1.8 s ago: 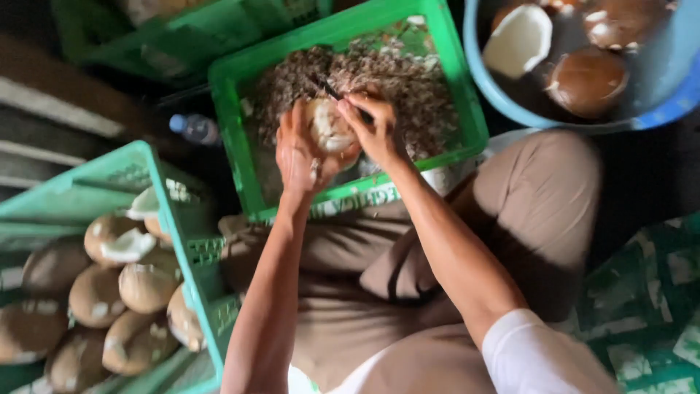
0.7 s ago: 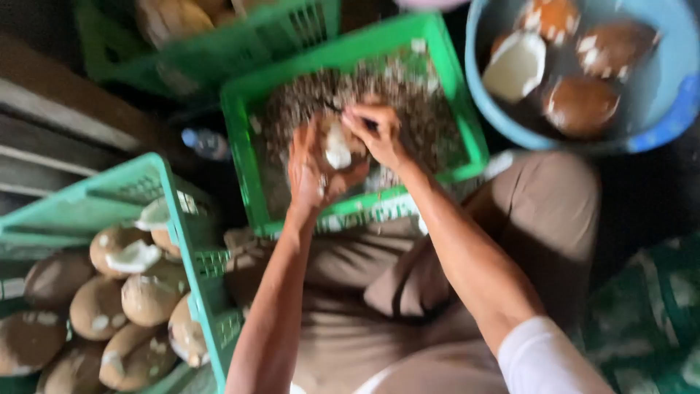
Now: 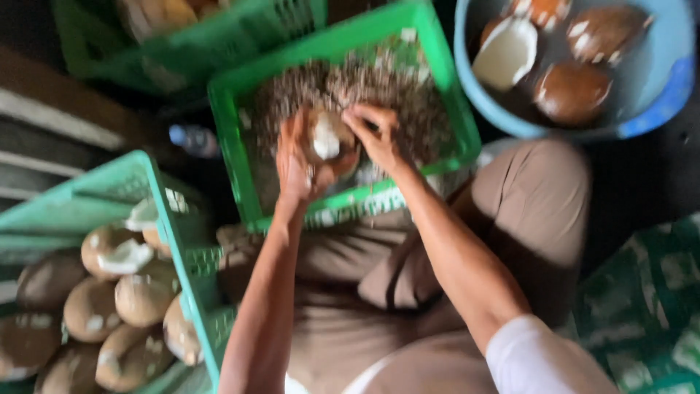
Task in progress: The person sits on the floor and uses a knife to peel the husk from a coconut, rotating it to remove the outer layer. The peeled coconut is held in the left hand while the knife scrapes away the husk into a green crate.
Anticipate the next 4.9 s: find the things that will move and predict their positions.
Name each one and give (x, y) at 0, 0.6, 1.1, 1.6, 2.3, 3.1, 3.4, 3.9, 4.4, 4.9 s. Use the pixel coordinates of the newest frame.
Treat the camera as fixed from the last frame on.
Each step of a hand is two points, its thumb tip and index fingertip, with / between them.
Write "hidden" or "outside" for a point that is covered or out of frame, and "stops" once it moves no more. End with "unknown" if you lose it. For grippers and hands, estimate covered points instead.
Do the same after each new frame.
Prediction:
black peeling knife: (346, 111) (349, 112) (326, 118) (341, 112) (326, 115) (346, 107) (345, 111) (352, 113) (308, 139) (315, 128)
left hand: (353, 163)/(311, 109) (354, 173)/(309, 111) (355, 165)/(309, 119) (362, 160)/(309, 108) (352, 169)/(312, 109) (351, 168)/(312, 108) (352, 167)/(311, 110) (349, 161)/(303, 102) (349, 155)/(308, 110) (360, 150)/(310, 111)
right hand: (338, 120)/(341, 116) (350, 123)/(349, 123) (330, 131)/(328, 129) (335, 118)/(339, 108) (331, 116)/(330, 119) (351, 127)/(351, 126) (338, 115)/(339, 113) (357, 112)/(353, 113) (323, 138)/(321, 133) (331, 126)/(328, 125)

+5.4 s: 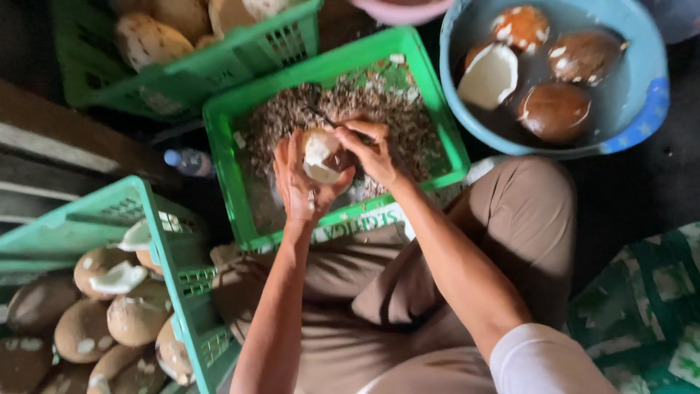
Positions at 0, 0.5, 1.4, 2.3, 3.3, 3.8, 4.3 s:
black peeling knife: (332, 125) (355, 130) (347, 127) (347, 124) (330, 139) (331, 133) (350, 125)
left hand: (353, 173)/(302, 128) (357, 174)/(291, 116) (350, 162)/(289, 129) (353, 179)/(300, 122) (345, 168)/(301, 127) (350, 171)/(300, 131) (342, 183)/(314, 118)
right hand: (334, 132)/(333, 133) (351, 126)/(347, 125) (349, 126)/(346, 130) (346, 125)/(351, 123) (327, 142)/(325, 142) (328, 137)/(331, 133) (348, 133)/(348, 133)

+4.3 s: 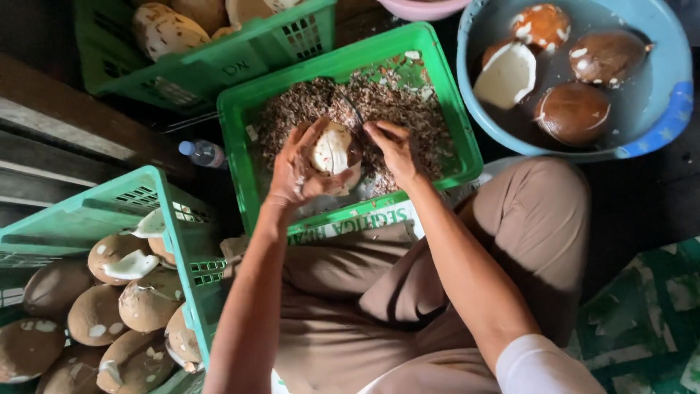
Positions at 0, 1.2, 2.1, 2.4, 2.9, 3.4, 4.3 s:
black peeling knife: (361, 120) hidden (343, 127) (349, 123) (369, 126) (353, 120) (360, 116)
left hand: (352, 179)/(326, 113) (350, 164)/(311, 123) (354, 165)/(319, 120) (352, 168)/(320, 124) (358, 167)/(322, 121) (358, 167)/(327, 120) (357, 163)/(328, 116)
right hand: (359, 129)/(359, 129) (340, 152)/(342, 155) (335, 133)/(336, 135) (346, 138)/(346, 142) (357, 126)/(357, 127) (351, 130)/(352, 134) (354, 136)/(358, 128)

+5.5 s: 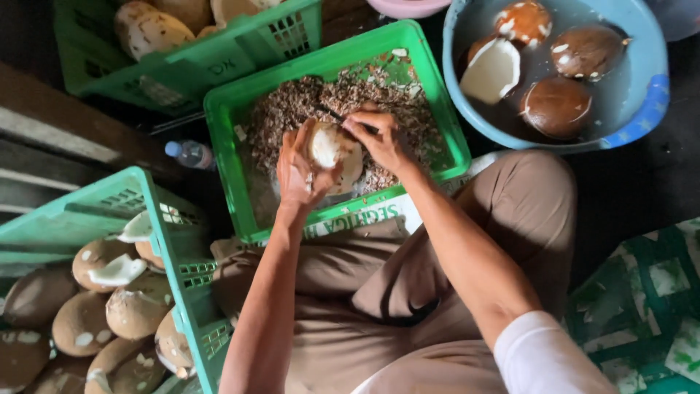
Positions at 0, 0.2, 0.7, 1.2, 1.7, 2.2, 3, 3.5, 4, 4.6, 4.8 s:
black peeling knife: (343, 119) (345, 119) (345, 129) (327, 128) (342, 118) (350, 122) (339, 115) (345, 121) (352, 121) (340, 121) (336, 121)
left hand: (338, 169)/(314, 124) (334, 169)/(317, 114) (353, 165)/(309, 120) (349, 166)/(310, 126) (353, 160)/(310, 121) (336, 172)/(313, 105) (343, 164)/(320, 120) (341, 165)/(317, 120) (345, 164)/(315, 115) (345, 164)/(316, 128) (342, 163)/(316, 121)
right hand: (339, 130)/(340, 126) (347, 126)/(348, 123) (343, 136)/(342, 135) (328, 136)/(327, 131) (339, 128)/(340, 129) (374, 134)/(366, 130) (339, 130)/(337, 129) (343, 130)/(343, 130) (347, 122)/(346, 121) (327, 129)/(327, 127) (338, 126)/(339, 127)

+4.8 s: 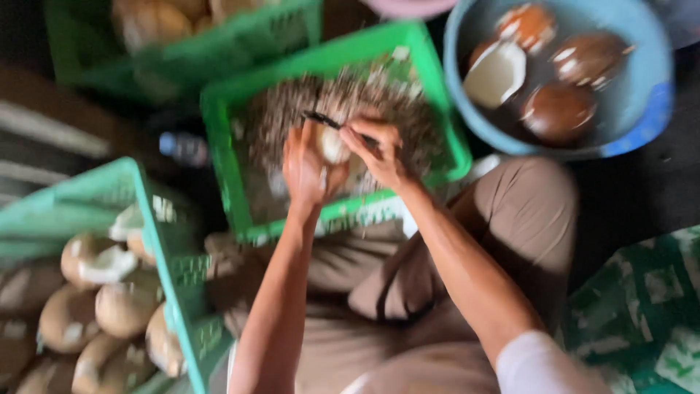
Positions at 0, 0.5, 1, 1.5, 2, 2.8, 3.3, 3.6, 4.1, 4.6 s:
black peeling knife: (337, 126) (350, 121) (365, 117) (341, 128) (325, 116) (334, 117) (334, 117) (318, 139) (327, 140) (321, 145)
left hand: (342, 168)/(318, 126) (339, 174)/(321, 122) (351, 178)/(315, 119) (354, 181)/(317, 124) (353, 177)/(322, 128) (353, 178)/(316, 134) (356, 172)/(315, 130) (349, 172)/(311, 128) (349, 170)/(310, 122) (344, 177)/(312, 121)
right hand: (339, 131)/(340, 132) (346, 124)/(344, 126) (364, 119)/(364, 119) (329, 129)/(328, 132) (328, 126)/(327, 120) (328, 127)/(328, 124) (332, 121)/(330, 119) (331, 134)/(329, 132) (338, 135)/(335, 131) (337, 142)/(337, 141)

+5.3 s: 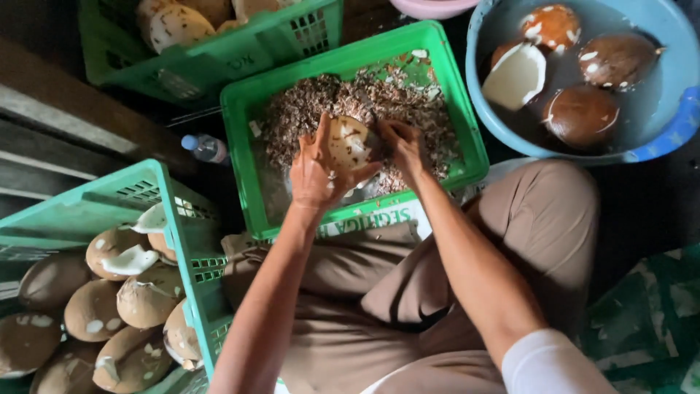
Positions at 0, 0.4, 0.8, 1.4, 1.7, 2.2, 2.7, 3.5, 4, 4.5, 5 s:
black peeling knife: (377, 125) (336, 139) (366, 114) (355, 131) (362, 111) (374, 123) (366, 119) (317, 134) (383, 104) (380, 127) (368, 125)
left hand: (351, 170)/(330, 102) (366, 167)/(339, 115) (365, 160)/(335, 113) (369, 164)/(337, 120) (368, 157)/(329, 114) (372, 161)/(322, 122) (370, 162)/(326, 124) (366, 162)/(331, 133) (387, 187)/(338, 109) (379, 175)/(328, 113) (360, 182)/(332, 121)
right hand: (382, 119)/(379, 121) (354, 137)/(353, 134) (359, 118)/(359, 113) (358, 129)/(358, 128) (360, 127)/(359, 127) (370, 126)/(371, 124) (360, 123)/(362, 121) (331, 122)/(332, 125) (384, 109)/(383, 110) (373, 126)/(372, 129) (371, 117)/(369, 114)

